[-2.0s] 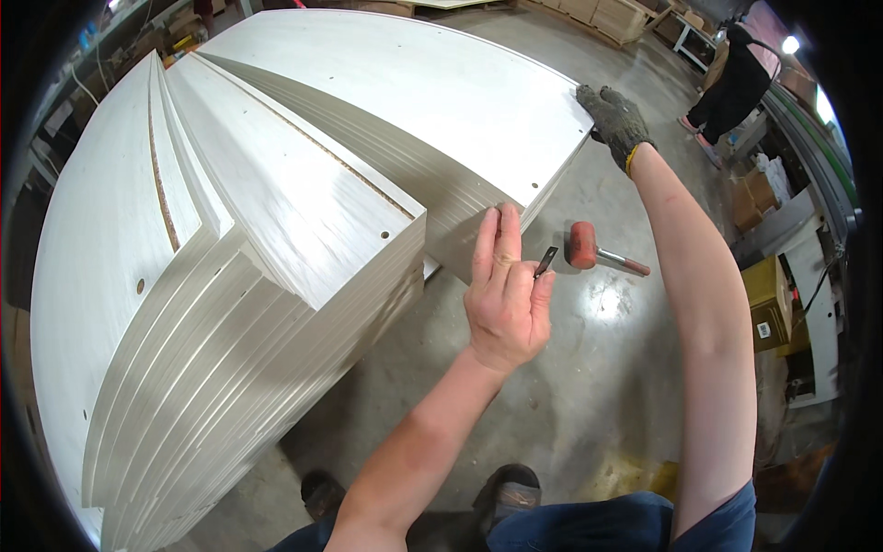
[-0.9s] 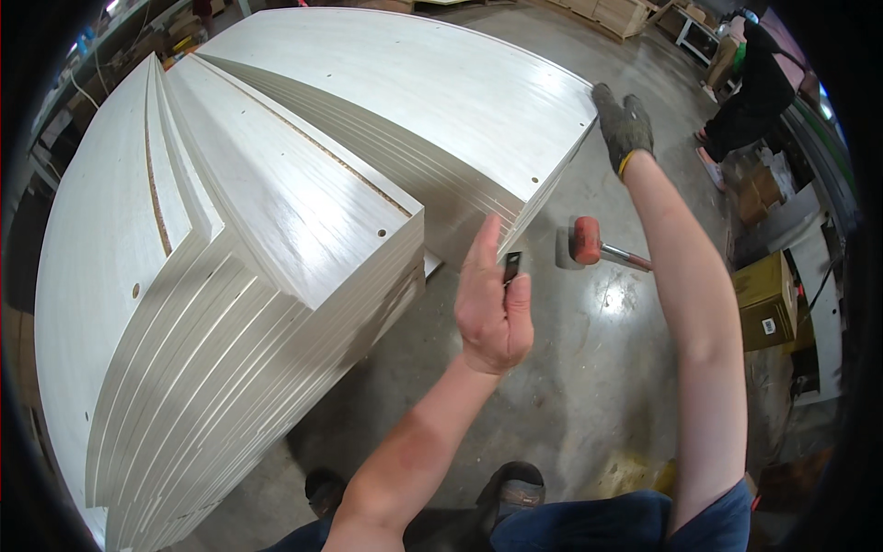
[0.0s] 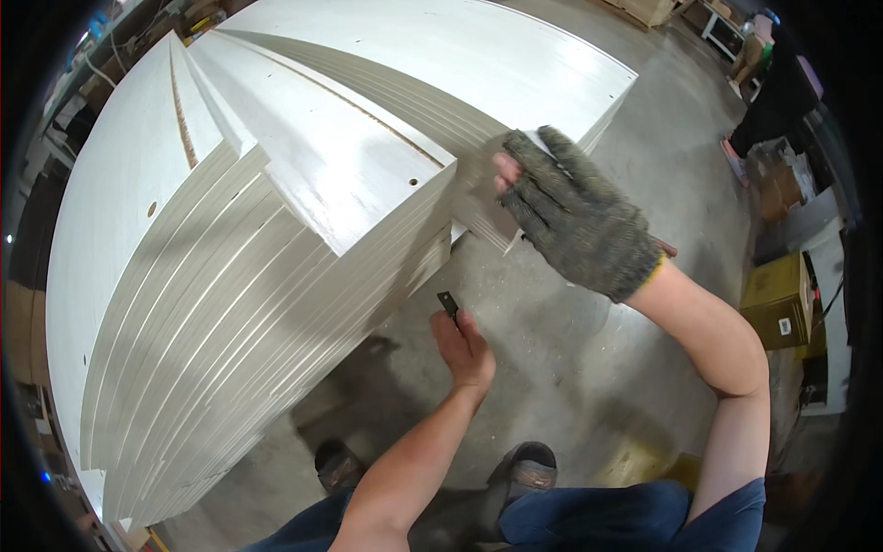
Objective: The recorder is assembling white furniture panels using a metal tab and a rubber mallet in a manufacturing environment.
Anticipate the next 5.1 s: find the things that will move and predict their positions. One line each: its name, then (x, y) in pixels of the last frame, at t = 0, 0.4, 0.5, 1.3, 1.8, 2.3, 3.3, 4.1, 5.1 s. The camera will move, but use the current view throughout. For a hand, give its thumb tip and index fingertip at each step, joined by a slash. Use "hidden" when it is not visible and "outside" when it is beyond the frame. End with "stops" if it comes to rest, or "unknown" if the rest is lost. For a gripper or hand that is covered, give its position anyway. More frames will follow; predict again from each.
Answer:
black metal blade: (450, 306) (527, 280) (548, 274) (543, 238) (539, 215) (543, 215) (537, 198) (540, 170) hidden
left hand: (464, 312)/(463, 318) (532, 282)/(535, 272) (553, 277)/(556, 260) (684, 106)/(661, 91) (471, 79)/(471, 72) (441, 92)/(481, 109) (451, 88)/(491, 101) (442, 81)/(483, 101) (437, 83)/(488, 101)
right hand: (553, 234)/(522, 199) (559, 315)/(556, 265) (558, 310)/(556, 260) (574, 276)/(575, 264) (563, 237)/(568, 233) (564, 225)/(555, 239) (592, 220)/(581, 185) (589, 196)/(580, 174) (594, 217)/(593, 177)

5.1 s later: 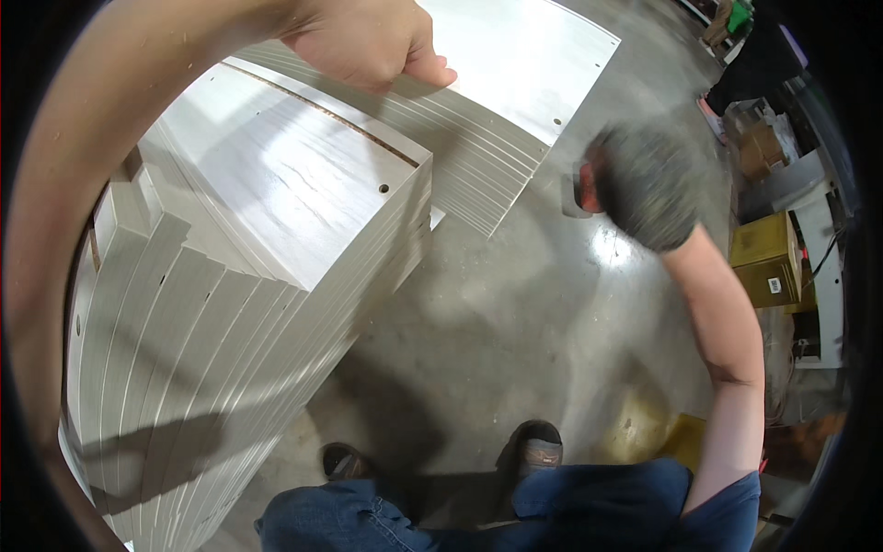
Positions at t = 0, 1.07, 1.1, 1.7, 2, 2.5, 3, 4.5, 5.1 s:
black metal blade: hidden hidden hidden (498, 156) (515, 98) (537, 10) (527, 20) (543, 4) (615, 10)
left hand: (383, 71)/(448, 82) (374, 59)/(452, 83) (374, 56)/(451, 81) (369, 57)/(442, 75) (374, 83)/(437, 79) (516, 28)/outside (568, 163)/(494, 122) (500, 157)/(490, 106) (498, 128)/(505, 124)
right hand: (577, 195)/(573, 153) (570, 196)/(549, 167) (563, 205)/(543, 177) (576, 169)/(554, 140) (599, 149)/(607, 119) (555, 35)/(548, 35) (553, 52)/(543, 47) (564, 38)/(554, 32) (608, 22)/(608, 30)

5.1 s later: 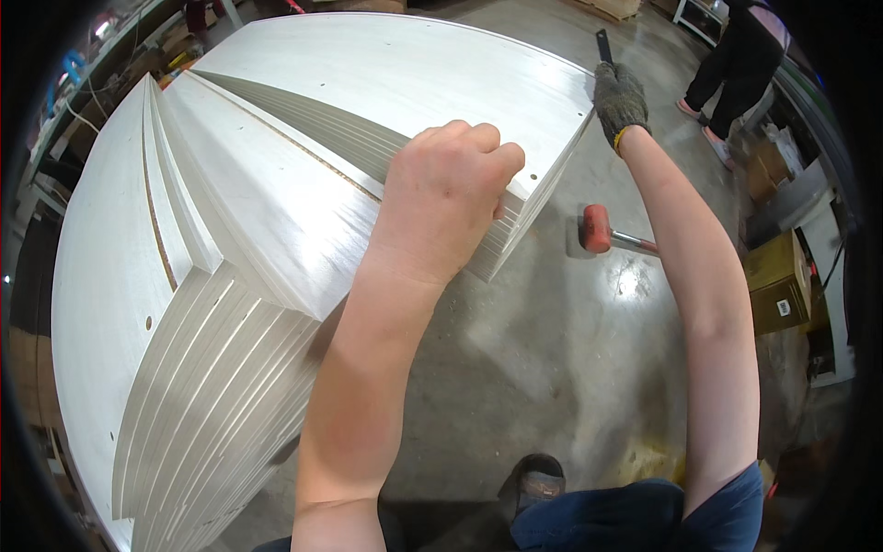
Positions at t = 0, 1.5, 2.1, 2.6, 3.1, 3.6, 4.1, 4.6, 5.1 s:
black metal blade: (604, 50) (606, 58) (644, 186) (490, 302) (476, 280) (477, 285) (477, 283) (476, 281) (471, 275)
left hand: (484, 183)/(488, 180) (484, 188)/(482, 188) (514, 125)/(492, 118) (512, 135)/(483, 128) (507, 124)/(472, 113) (504, 114)/(468, 105) (505, 105)/(466, 99) (498, 102)/(458, 98) (496, 99)/(458, 97)
right hand: (598, 64)/(600, 71) (604, 76)/(606, 82) (622, 185)/(630, 188) (480, 311)/(474, 309) (463, 294)/(465, 291) (463, 293)/(460, 290) (463, 273)/(474, 266) (461, 294)/(458, 290) (454, 288)/(454, 286)

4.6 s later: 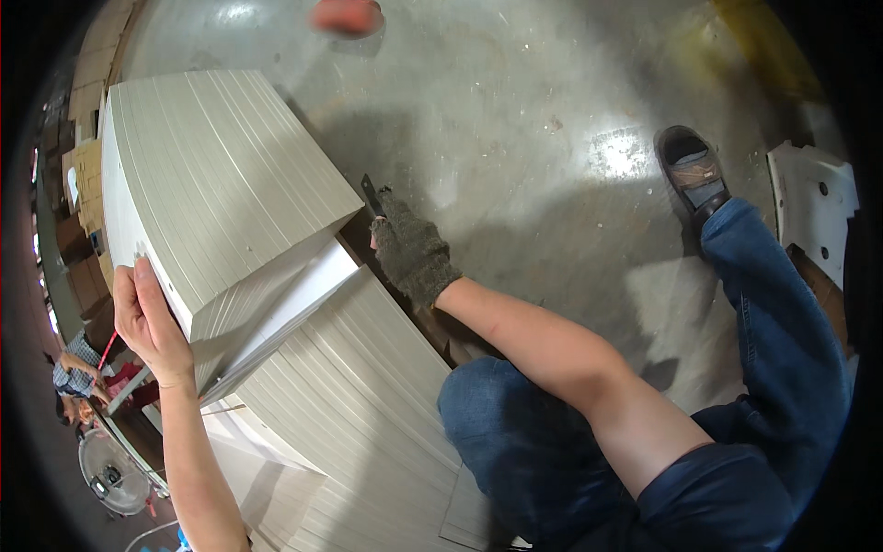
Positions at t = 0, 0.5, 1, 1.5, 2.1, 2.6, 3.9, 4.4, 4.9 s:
black metal blade: (371, 196) (364, 201) (348, 201) (358, 195) (268, 234) (320, 202) (337, 203) (359, 197) (313, 214)
right hand: (381, 221)/(379, 217) (373, 228)/(374, 222) (350, 241)/(349, 211) (365, 223)/(370, 204) (311, 277)/(301, 221) (322, 258)/(323, 214) (338, 252)/(336, 215) (368, 228)/(373, 206) (323, 273)/(320, 242)

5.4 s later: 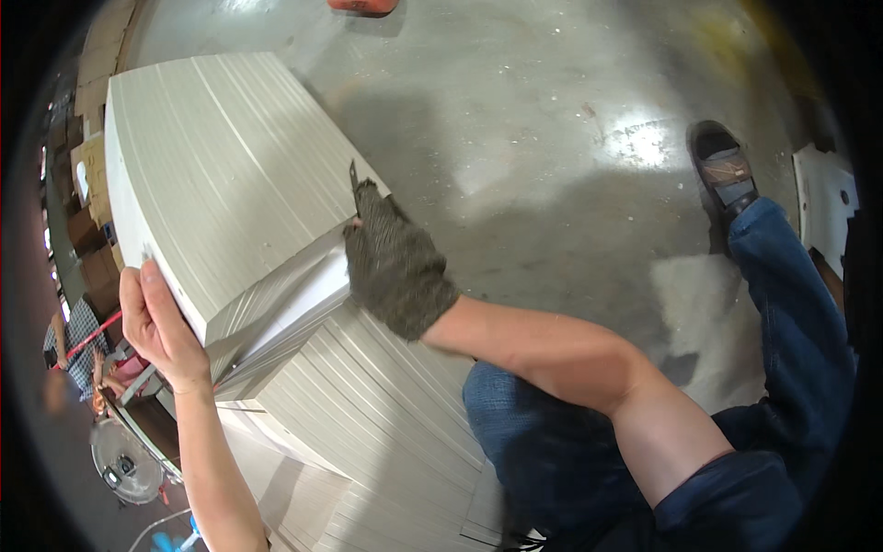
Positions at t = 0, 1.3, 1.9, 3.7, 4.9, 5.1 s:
black metal blade: (355, 185) (389, 184) (376, 187) (286, 269) (146, 298) (143, 306)
left hand: (143, 266)/(158, 300) (145, 270)/(158, 306) (140, 272)/(154, 309) (166, 257)/(172, 297) (103, 275)/(133, 294) (101, 289)/(131, 308)
right hand: (337, 264)/(337, 238) (402, 217)/(401, 193) (370, 224)/(373, 216) (301, 328)/(301, 311) (271, 355)/(230, 276) (367, 266)/(346, 222)

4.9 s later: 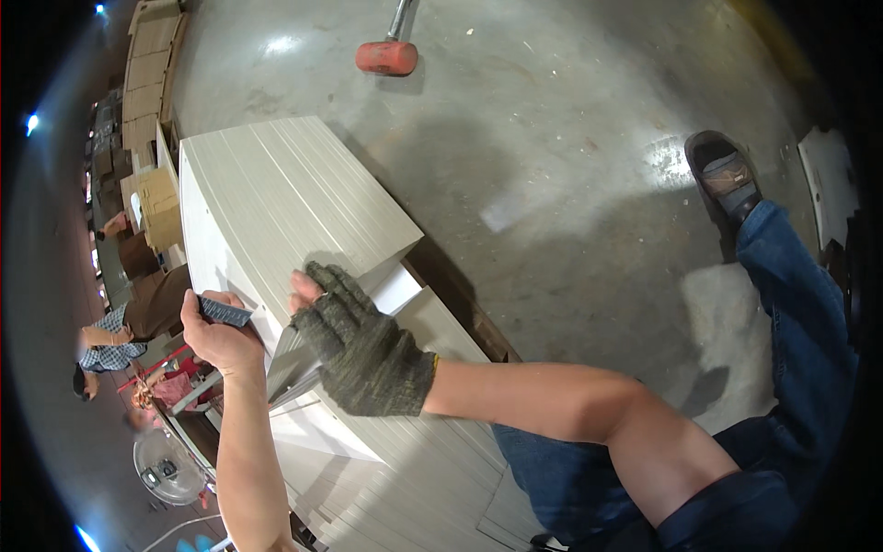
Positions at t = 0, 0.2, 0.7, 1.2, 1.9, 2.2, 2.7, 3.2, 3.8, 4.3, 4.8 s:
black metal blade: (223, 312) (219, 318) (221, 316) (231, 311) (246, 296) (243, 287) (353, 209) (503, 160) (516, 127) (521, 138) (527, 140)
left hand: (185, 291)/(212, 308) (181, 302)/(208, 318) (182, 302)/(212, 314) (191, 298)/(218, 307) (195, 287)/(219, 311) (202, 273)/(227, 299) (244, 253)/(288, 272) (454, 219)/(432, 237) (409, 215)/(384, 273) (387, 220)/(348, 296) (430, 228)/(428, 253)
right hand: (329, 360)/(300, 297) (410, 293)/(392, 258) (389, 292)/(368, 251) (322, 315)/(300, 267) (433, 250)/(395, 200) (448, 255)/(417, 234) (420, 175)/(427, 188) (551, 161)/(535, 157) (551, 142)/(542, 142) (556, 153)/(551, 147) (563, 152)/(562, 151)

